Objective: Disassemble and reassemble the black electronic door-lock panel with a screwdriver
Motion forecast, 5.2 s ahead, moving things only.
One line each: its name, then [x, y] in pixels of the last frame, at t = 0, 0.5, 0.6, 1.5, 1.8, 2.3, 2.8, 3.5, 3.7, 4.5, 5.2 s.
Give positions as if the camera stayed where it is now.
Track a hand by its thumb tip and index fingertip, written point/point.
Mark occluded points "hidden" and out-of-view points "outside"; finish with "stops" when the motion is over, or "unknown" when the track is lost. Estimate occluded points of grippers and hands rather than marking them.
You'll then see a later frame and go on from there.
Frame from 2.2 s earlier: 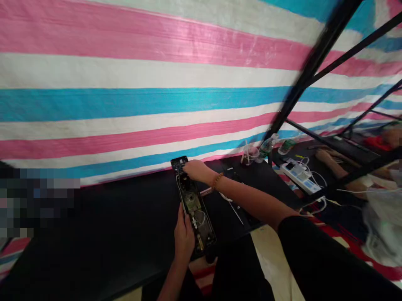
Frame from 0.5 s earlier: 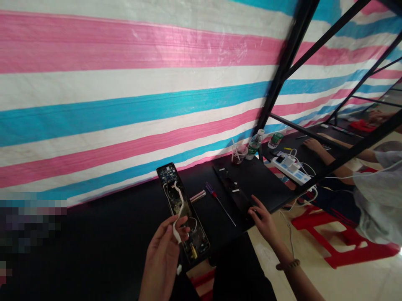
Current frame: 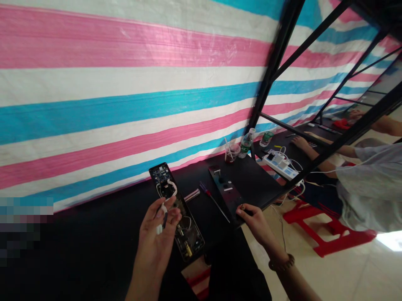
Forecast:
black door-lock panel body: [179, 217] [179, 217] [179, 217] [179, 217] [179, 217] [172, 217] [173, 211] [174, 212] [173, 211] [177, 213] [178, 213]
black metal back plate: [227, 191] [204, 207] [200, 208] [183, 213] [178, 208] stops
purple and red handled screwdriver: [212, 200] [212, 200] [212, 200] [212, 200] [212, 200] [212, 200] [212, 200] [212, 200] [212, 200] [213, 201] [221, 192]
white lock cable: [170, 199] [167, 196] [164, 196] [161, 211] [179, 218] [182, 225] [182, 225] [182, 225] [184, 217] [188, 218] [188, 218]
left hand: [164, 209]/[162, 200] [178, 189]/[173, 185] [175, 189]/[172, 184] [162, 213]/[165, 210] [184, 238]/[186, 230] [181, 236]/[170, 220] [179, 234]/[168, 223] [176, 230]/[171, 217] [180, 232]/[175, 218] [183, 236]/[174, 221] [146, 235]/[147, 233]
right hand: [236, 210]/[237, 215] [252, 297]/[243, 287] [240, 292]/[235, 285] [195, 258]/[195, 260] [189, 249]/[187, 251] [192, 244]/[186, 242] [191, 246]/[183, 241] [189, 252]/[187, 233] [179, 242]/[179, 242] [214, 222]/[212, 225] [217, 199]/[217, 202]

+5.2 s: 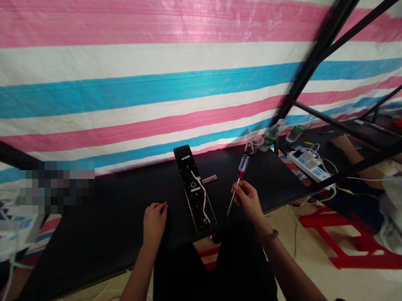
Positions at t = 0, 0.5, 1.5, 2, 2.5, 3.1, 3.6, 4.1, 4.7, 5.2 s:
purple and red handled screwdriver: [239, 181] [241, 192] [248, 220] [246, 220] [245, 218] [234, 220] [239, 227] [240, 229] [237, 215] [232, 195]
small black screw: hidden hidden hidden hidden hidden [165, 208] [176, 209] [177, 214] [182, 206] [185, 193]
left hand: [167, 205]/[168, 204] [165, 204]/[167, 205] [167, 207]/[171, 208] [170, 207]/[174, 206] [172, 205]/[177, 204] [163, 208]/[162, 207] [171, 209]/[169, 208] [176, 211]/[176, 210] [181, 205]/[181, 205] [182, 196]/[183, 192]

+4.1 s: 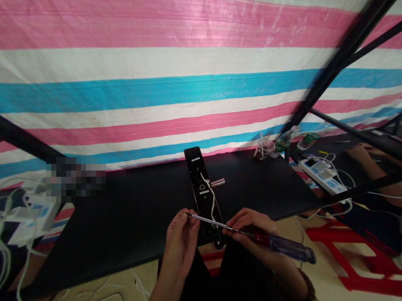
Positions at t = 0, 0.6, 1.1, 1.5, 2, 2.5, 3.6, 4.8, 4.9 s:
purple and red handled screwdriver: [256, 237] [254, 223] [245, 201] [220, 187] [215, 187] [212, 185] [233, 183] [212, 182] [212, 182]
small black screw: [188, 215] [193, 208] [195, 194] hidden hidden hidden [196, 194] hidden hidden
left hand: [188, 213]/[187, 211] [192, 206]/[192, 206] [193, 198]/[193, 193] [199, 198]/[194, 190] [198, 199]/[194, 190] [199, 200]/[195, 191] [196, 196]/[197, 195] [197, 196]/[196, 189] [197, 196]/[196, 189]
right hand: [233, 237]/[232, 235] [226, 221]/[227, 218] [227, 197]/[227, 198] [208, 186]/[208, 187] [204, 185]/[204, 187] [201, 183]/[202, 186] [216, 186]/[219, 187] [201, 182]/[201, 185] [201, 182]/[201, 185]

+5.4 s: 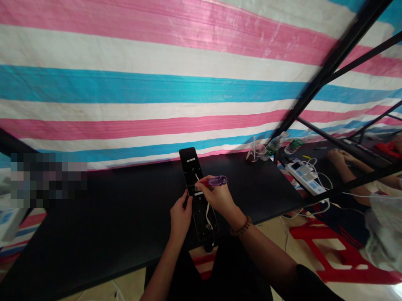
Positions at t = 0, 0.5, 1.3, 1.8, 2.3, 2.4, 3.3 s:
purple and red handled screwdriver: [208, 183] [211, 185] [217, 179] [208, 183] [209, 188] stops

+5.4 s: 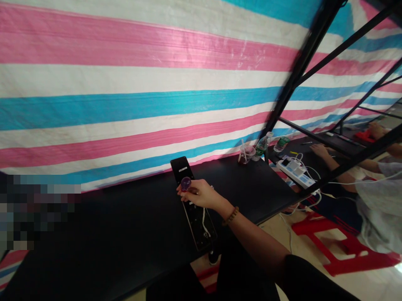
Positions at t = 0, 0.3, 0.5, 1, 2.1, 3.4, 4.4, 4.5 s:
purple and red handled screwdriver: [185, 187] [192, 185] [188, 187] [195, 188] [240, 211] [204, 146] [196, 145] [198, 145]
right hand: [178, 197]/[178, 194] [179, 196]/[180, 190] [181, 194]/[180, 194] [186, 194]/[185, 194] [228, 211]/[223, 213] [196, 146]/[195, 151] [188, 148]/[187, 153] [188, 147]/[188, 153]

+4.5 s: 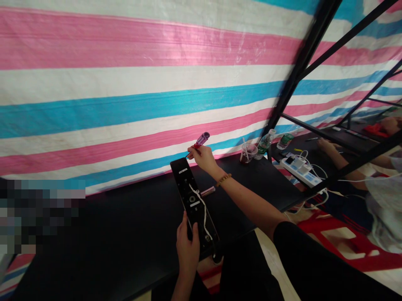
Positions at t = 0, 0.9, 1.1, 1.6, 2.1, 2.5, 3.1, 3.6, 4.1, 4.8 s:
purple and red handled screwdriver: [197, 145] [240, 166] [243, 167] [249, 175] [200, 143] [194, 144] [188, 145] stops
left hand: [193, 225]/[185, 213] [181, 200]/[178, 196] [180, 202]/[178, 198] [185, 199]/[180, 197] [179, 169]/[172, 167] stops
right hand: [188, 149]/[188, 154] [230, 166]/[222, 172] [231, 170]/[222, 175] [227, 184]/[217, 187] [190, 145]/[188, 150] [186, 148]/[184, 152] [178, 149]/[182, 154] [176, 151]/[180, 150] [175, 151]/[179, 148] [179, 149]/[183, 150]

